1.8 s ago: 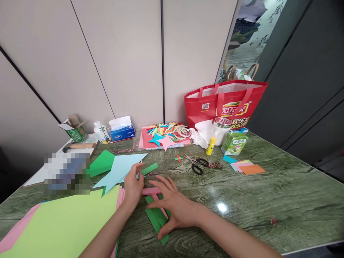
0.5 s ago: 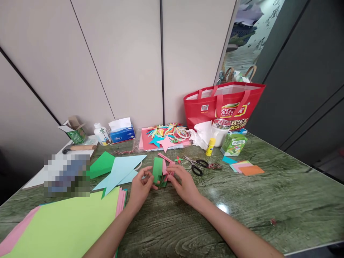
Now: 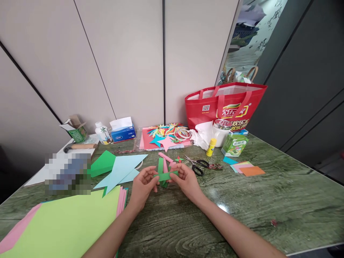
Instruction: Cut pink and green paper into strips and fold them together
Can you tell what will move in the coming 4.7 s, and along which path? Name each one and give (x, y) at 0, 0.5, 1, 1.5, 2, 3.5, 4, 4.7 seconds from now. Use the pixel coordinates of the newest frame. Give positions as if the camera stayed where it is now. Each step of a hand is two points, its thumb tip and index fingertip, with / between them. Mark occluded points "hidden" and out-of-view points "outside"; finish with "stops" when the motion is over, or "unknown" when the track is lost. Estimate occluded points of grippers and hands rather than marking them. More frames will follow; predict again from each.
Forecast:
green paper strip: (164, 176) (159, 178) (160, 177) (163, 179) (166, 183) (163, 179) stops
left hand: (159, 176)/(156, 168) (159, 175)/(158, 183) (162, 179)/(161, 183) (169, 188)/(166, 192) (165, 190)/(162, 197) (164, 180)/(164, 183) (165, 181)/(167, 181) (164, 181)/(168, 182)
right hand: (170, 175)/(172, 171) (165, 185)/(162, 182) (169, 184)/(162, 183) (167, 183)/(166, 179) (166, 184)/(163, 177) (168, 179)/(165, 178) stops

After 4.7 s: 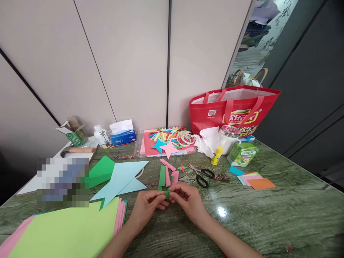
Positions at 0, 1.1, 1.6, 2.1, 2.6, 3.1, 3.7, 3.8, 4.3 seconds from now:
left hand: (168, 196)/(171, 196) (168, 197)/(171, 201) (167, 196)/(170, 200) (168, 197)/(171, 201) (168, 198)/(171, 203) (168, 197)/(170, 202) (170, 197)/(170, 205) (170, 198)/(171, 204) (167, 195)/(167, 202)
right hand: (171, 194)/(170, 193) (168, 197)/(170, 196) (168, 197)/(172, 200) (168, 196)/(171, 198) (168, 198)/(169, 197) (168, 198)/(173, 199) (168, 200)/(173, 199) (168, 199)/(174, 200) (169, 195)/(173, 196)

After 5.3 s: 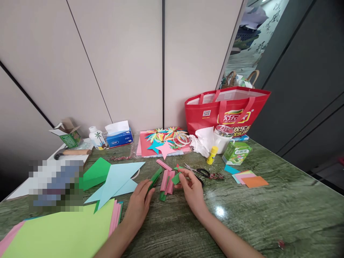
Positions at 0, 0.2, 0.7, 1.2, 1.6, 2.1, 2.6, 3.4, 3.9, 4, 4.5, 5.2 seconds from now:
green paper strip: (176, 179) (175, 179) (178, 187) (174, 204) stops
pink paper strip: (164, 181) (164, 181) (162, 176) (161, 175) (163, 183) (159, 189) (159, 191) (167, 192) (165, 194) stops
green paper strip: (163, 196) (163, 196) (165, 186) stops
left hand: (152, 190)/(154, 183) (151, 190)/(155, 185) (160, 201)/(168, 191) (163, 203)/(165, 184) (153, 188)/(153, 183) (163, 194)/(164, 200) (159, 190)/(160, 197) (169, 202)/(168, 200) (165, 195)/(166, 197) (165, 196)/(165, 198) (165, 196)/(165, 196) (165, 197)/(166, 195)
right hand: (180, 174)/(178, 171) (178, 176)/(176, 172) (178, 179)/(173, 177) (177, 186)/(171, 185) (170, 189)/(173, 172) (165, 196)/(165, 196) (165, 203)/(157, 200) (167, 195)/(165, 185) (166, 194)/(167, 190) stops

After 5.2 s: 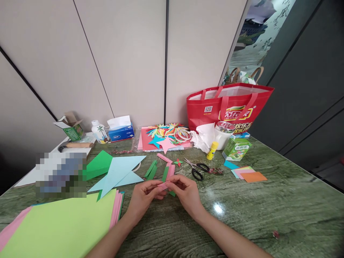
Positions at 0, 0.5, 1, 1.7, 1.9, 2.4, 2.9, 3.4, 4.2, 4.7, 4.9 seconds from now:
left hand: (164, 187)/(165, 186) (163, 186)/(165, 186) (163, 187)/(166, 187) (165, 189)/(166, 193) (167, 191)/(167, 196) (165, 190)/(166, 194) (161, 187)/(159, 192) (160, 182)/(158, 182) (161, 183)/(165, 182) (162, 184)/(167, 181) (163, 184)/(168, 189)
right hand: (167, 184)/(167, 183) (166, 185)/(167, 184) (166, 184)/(167, 184) (165, 186)/(167, 185) (163, 189)/(164, 188) (163, 189)/(164, 192) (166, 184)/(166, 188) (165, 185)/(166, 186) (162, 193)/(160, 182) (166, 184)/(163, 182) (165, 185)/(164, 182)

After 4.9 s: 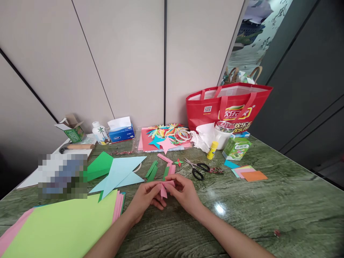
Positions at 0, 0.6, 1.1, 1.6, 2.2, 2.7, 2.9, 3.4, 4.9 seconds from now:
left hand: (164, 184)/(169, 189) (167, 189)/(170, 191) (160, 182)/(162, 189) (160, 183)/(162, 189) (164, 186)/(168, 189) (166, 189)/(169, 191) (166, 190)/(168, 191) (166, 189)/(168, 190) (167, 191)/(164, 195)
right hand: (166, 185)/(165, 182) (165, 187)/(165, 183) (172, 182)/(164, 184) (169, 189)/(161, 186) (165, 186)/(167, 188) (166, 186)/(169, 186) (165, 187)/(169, 187) (165, 187)/(169, 186) (165, 192)/(165, 186)

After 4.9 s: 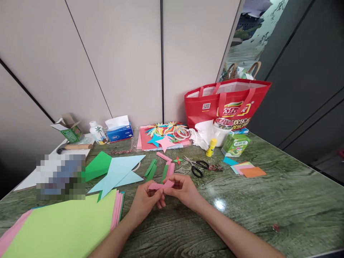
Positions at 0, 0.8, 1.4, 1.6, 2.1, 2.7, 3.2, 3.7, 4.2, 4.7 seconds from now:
pink paper strip: (162, 186) (164, 186) (164, 189) (165, 189) (164, 189) (164, 190) (164, 191) stops
left hand: (166, 189)/(163, 193) (163, 187)/(164, 183) (165, 188)/(166, 184) (166, 188)/(167, 187) (166, 191)/(167, 190) (166, 190)/(166, 191) (166, 189)/(167, 188) (166, 189)/(166, 189) (166, 190)/(166, 185) (167, 191)/(163, 178)
right hand: (164, 191)/(164, 185) (166, 186)/(168, 188) (165, 185)/(169, 188) (166, 187)/(170, 190) (166, 188)/(169, 191) (164, 186)/(168, 191) (165, 186)/(169, 191) (164, 187)/(170, 192) stops

